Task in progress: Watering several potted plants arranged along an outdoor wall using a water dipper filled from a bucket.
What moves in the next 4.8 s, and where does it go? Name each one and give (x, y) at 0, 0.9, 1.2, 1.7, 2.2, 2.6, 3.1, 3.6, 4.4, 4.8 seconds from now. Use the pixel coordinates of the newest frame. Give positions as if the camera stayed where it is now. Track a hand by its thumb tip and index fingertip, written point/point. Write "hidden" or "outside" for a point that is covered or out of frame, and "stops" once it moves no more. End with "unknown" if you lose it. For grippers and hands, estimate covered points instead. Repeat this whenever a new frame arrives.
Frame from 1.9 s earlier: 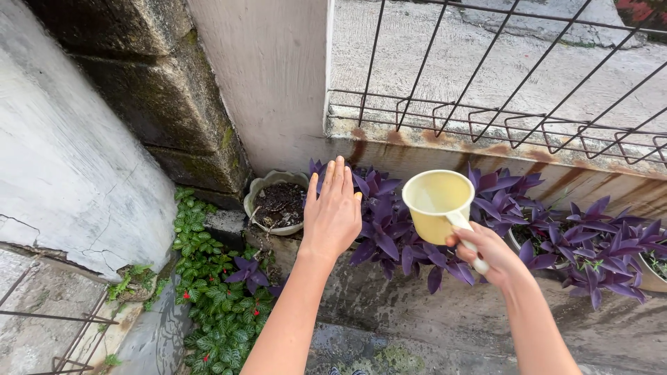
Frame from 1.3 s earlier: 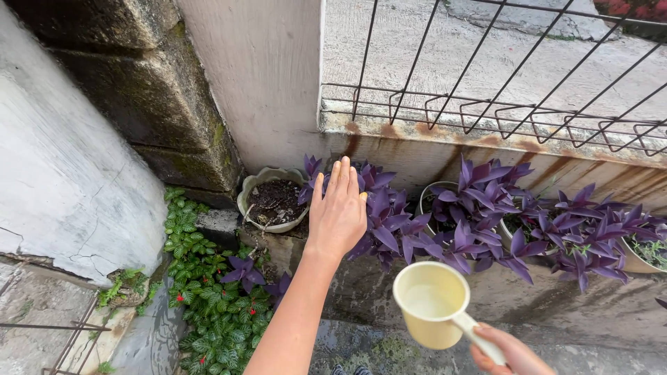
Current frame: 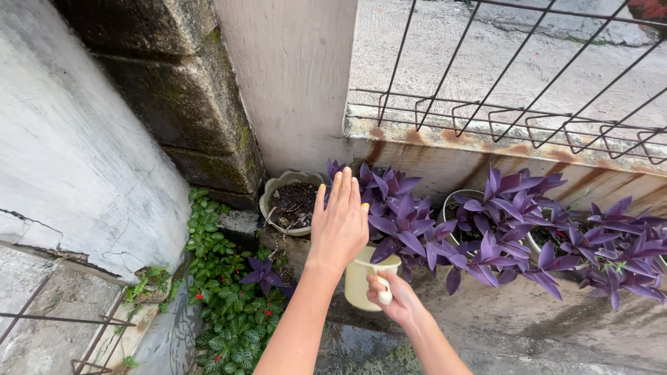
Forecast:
pale yellow plastic water dipper: (369, 279) (441, 353) (541, 325) (505, 204) (481, 184) (538, 195) (558, 207) (549, 203) (551, 196) (550, 186)
left hand: (365, 206)/(352, 176) (413, 220)/(404, 189) (420, 218)/(411, 188) (401, 203)/(390, 174) (397, 197)/(386, 169) (425, 194)/(415, 166) (454, 191)/(445, 162) (465, 191)/(458, 161) (471, 189)/(464, 159) (472, 188)/(465, 159)
right hand: (379, 271)/(377, 274) outside outside (505, 254)/(500, 237) (480, 223)/(474, 210) (531, 237)/(526, 227) (538, 246)/(538, 239) (529, 243)/(529, 232) (523, 241)/(528, 232) (524, 236)/(532, 225)

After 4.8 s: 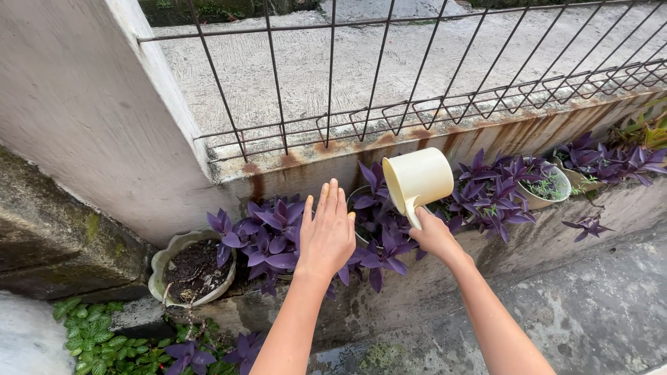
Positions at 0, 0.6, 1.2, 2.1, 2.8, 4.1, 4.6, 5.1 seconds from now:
pale yellow plastic water dipper: (418, 180) (445, 178) (564, 209) outside outside outside outside outside
left hand: (350, 214)/(338, 187) (366, 219)/(355, 191) (449, 204)/(441, 178) outside outside outside outside outside
right hand: (414, 230)/(417, 218) (426, 230)/(431, 223) (566, 238)/(565, 234) outside outside outside outside outside

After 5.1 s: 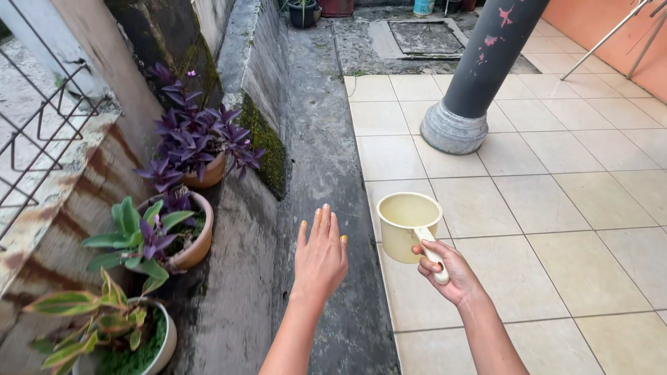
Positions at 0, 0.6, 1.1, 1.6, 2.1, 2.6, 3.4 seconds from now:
pale yellow plastic water dipper: (409, 226) (410, 118) (402, 57) (396, 33) (381, 10) outside outside
left hand: (342, 237)/(330, 212) (357, 120)/(346, 105) (359, 57)/(349, 47) (355, 34)/(346, 26) (343, 5)/outside outside outside
right hand: (427, 242)/(421, 241) (424, 126)/(420, 129) (413, 62)/(409, 66) (406, 37)/(403, 41) (389, 13)/(386, 18) outside/(383, 1) outside

